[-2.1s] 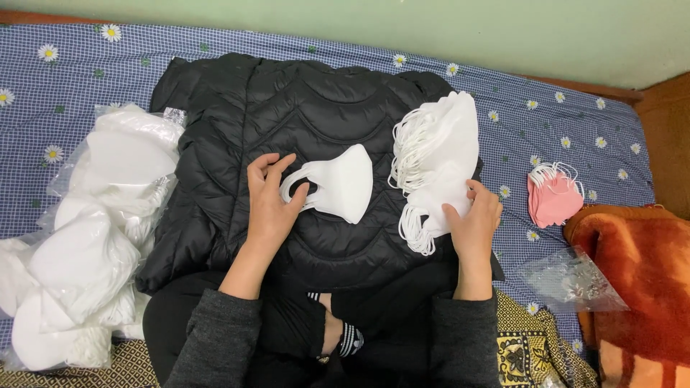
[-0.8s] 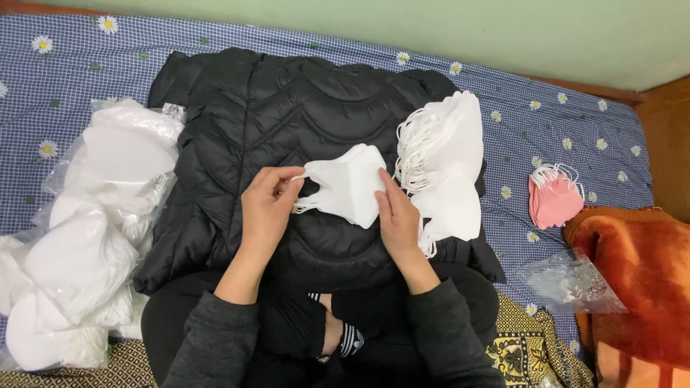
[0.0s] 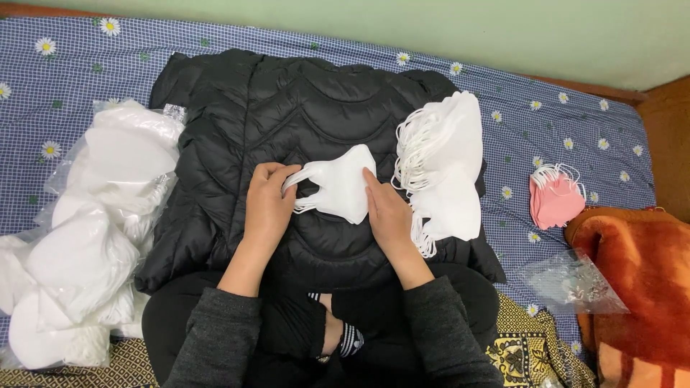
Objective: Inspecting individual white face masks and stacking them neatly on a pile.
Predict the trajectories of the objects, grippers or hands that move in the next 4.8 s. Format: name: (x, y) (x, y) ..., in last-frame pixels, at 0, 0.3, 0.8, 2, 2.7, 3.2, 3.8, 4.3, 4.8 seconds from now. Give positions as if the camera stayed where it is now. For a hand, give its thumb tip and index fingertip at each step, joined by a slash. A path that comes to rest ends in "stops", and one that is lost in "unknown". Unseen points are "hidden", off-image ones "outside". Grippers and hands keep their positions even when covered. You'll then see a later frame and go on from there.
white face mask: (451, 209) (451, 209) (451, 209) (445, 202) (438, 198) (436, 201) (386, 233) (349, 185) (346, 184)
left hand: (292, 185)/(297, 169) (293, 186)/(298, 169) (303, 186)/(293, 160) (301, 183)/(288, 155) (303, 185)/(288, 156) (302, 186)/(288, 156) (359, 251)/(365, 208) (303, 181)/(303, 166) (296, 183)/(295, 167)
right hand: (371, 188)/(364, 167) (371, 190)/(364, 167) (447, 206)/(478, 175) (455, 207)/(469, 186) (461, 199)/(455, 179) (461, 198)/(450, 182) (422, 229)/(425, 223) (384, 189)/(390, 167) (375, 185)/(383, 160)

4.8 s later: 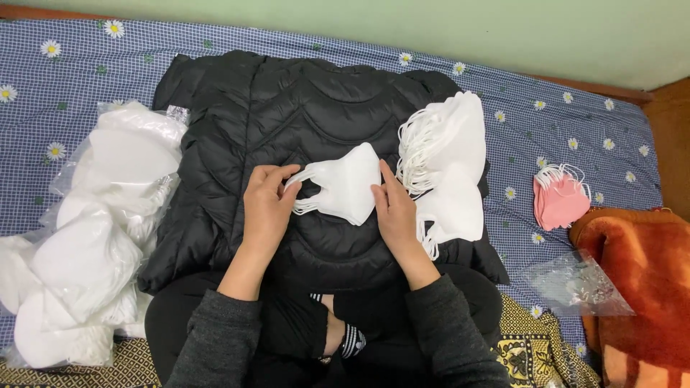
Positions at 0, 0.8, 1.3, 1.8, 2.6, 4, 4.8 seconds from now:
white face mask: (454, 209) (454, 209) (454, 209) (445, 203) (383, 217) (343, 184) (343, 184)
left hand: (298, 184)/(296, 167) (296, 188)/(295, 169) (302, 182)/(290, 160) (300, 180)/(285, 155) (343, 226)/(346, 200) (294, 179)/(292, 165) (320, 200)/(324, 185)
right hand: (377, 185)/(385, 160) (365, 190)/(380, 162) (445, 215)/(479, 184) (460, 207)/(469, 191) (413, 213)/(422, 191) (369, 185)/(364, 167) (353, 194)/(362, 169)

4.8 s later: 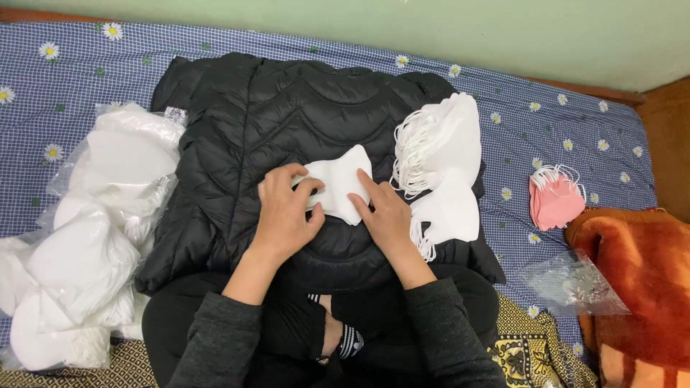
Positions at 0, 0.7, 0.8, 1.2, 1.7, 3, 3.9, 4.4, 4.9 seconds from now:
white face mask: (450, 212) (450, 212) (450, 212) (450, 212) (440, 207) (342, 186) stops
left hand: (318, 202)/(322, 186) (309, 193)/(298, 153) (308, 190)/(294, 152) (299, 180)/(285, 148) (301, 181)/(286, 149) (292, 187)/(294, 168) (289, 189)/(295, 172) (302, 184)/(284, 154) (302, 185)/(285, 155)
right hand: (350, 195)/(359, 171) (364, 197)/(373, 168) (401, 192)/(409, 172) (447, 208)/(469, 182) (454, 207)/(465, 194) (374, 191)/(372, 170) (371, 194)/(353, 176) (456, 205)/(471, 184) (444, 209)/(466, 185)

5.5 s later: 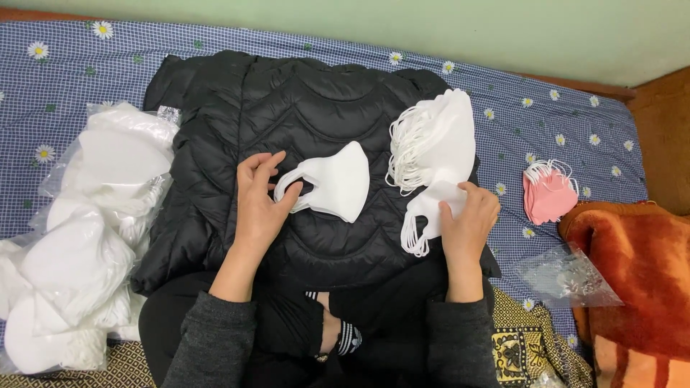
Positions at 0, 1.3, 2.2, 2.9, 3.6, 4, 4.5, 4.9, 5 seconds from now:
white face mask: (438, 206) (344, 186) (335, 183) (336, 181) (336, 181) (336, 181) hidden hidden hidden
white face mask: hidden (440, 212) (440, 212) (440, 212) (433, 214) (379, 226) (340, 182) stops
left hand: (299, 185)/(282, 153) (296, 184)/(301, 172) (289, 184)/(291, 170) (297, 180)/(280, 154) (312, 190)/(307, 160) (349, 244)/(356, 204) (293, 178)/(295, 164) stops
right hand: (442, 205)/(460, 185) (376, 184)/(369, 167) (368, 185)/(356, 167) (441, 209)/(465, 185) (460, 209)/(456, 202) (414, 221)/(414, 210) (370, 179)/(371, 153) (366, 180)/(357, 162) (366, 181)/(357, 163)

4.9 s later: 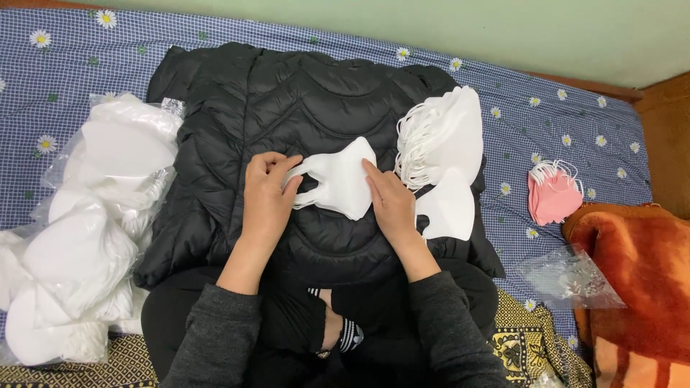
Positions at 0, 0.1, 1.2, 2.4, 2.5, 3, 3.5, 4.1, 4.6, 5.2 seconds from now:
white face mask: (447, 210) (447, 210) (447, 210) (353, 186) (349, 181) (341, 180) stops
right hand: (371, 178)/(363, 160) (371, 179)/(363, 160) (445, 215)/(468, 191) (386, 187)/(394, 161) (382, 181)/(388, 156) (373, 183)/(367, 164) (371, 184)/(362, 165) (447, 210)/(467, 188) (442, 210)/(462, 190) (446, 213)/(462, 202)

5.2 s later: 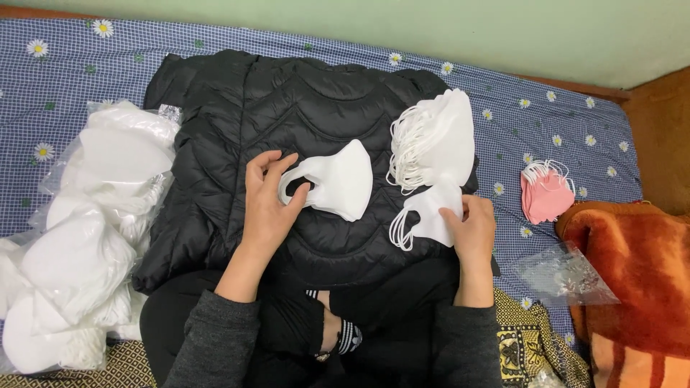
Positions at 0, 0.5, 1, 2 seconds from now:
white face mask: (434, 211) (409, 248) (351, 182) (342, 179)
left hand: (307, 185)/(296, 156) (359, 287)/(353, 190) (300, 184)/(298, 165) (299, 183)/(293, 159)
right hand: (443, 213)/(459, 202) (439, 243)/(431, 231) (386, 181)/(389, 158) (392, 188)/(388, 164)

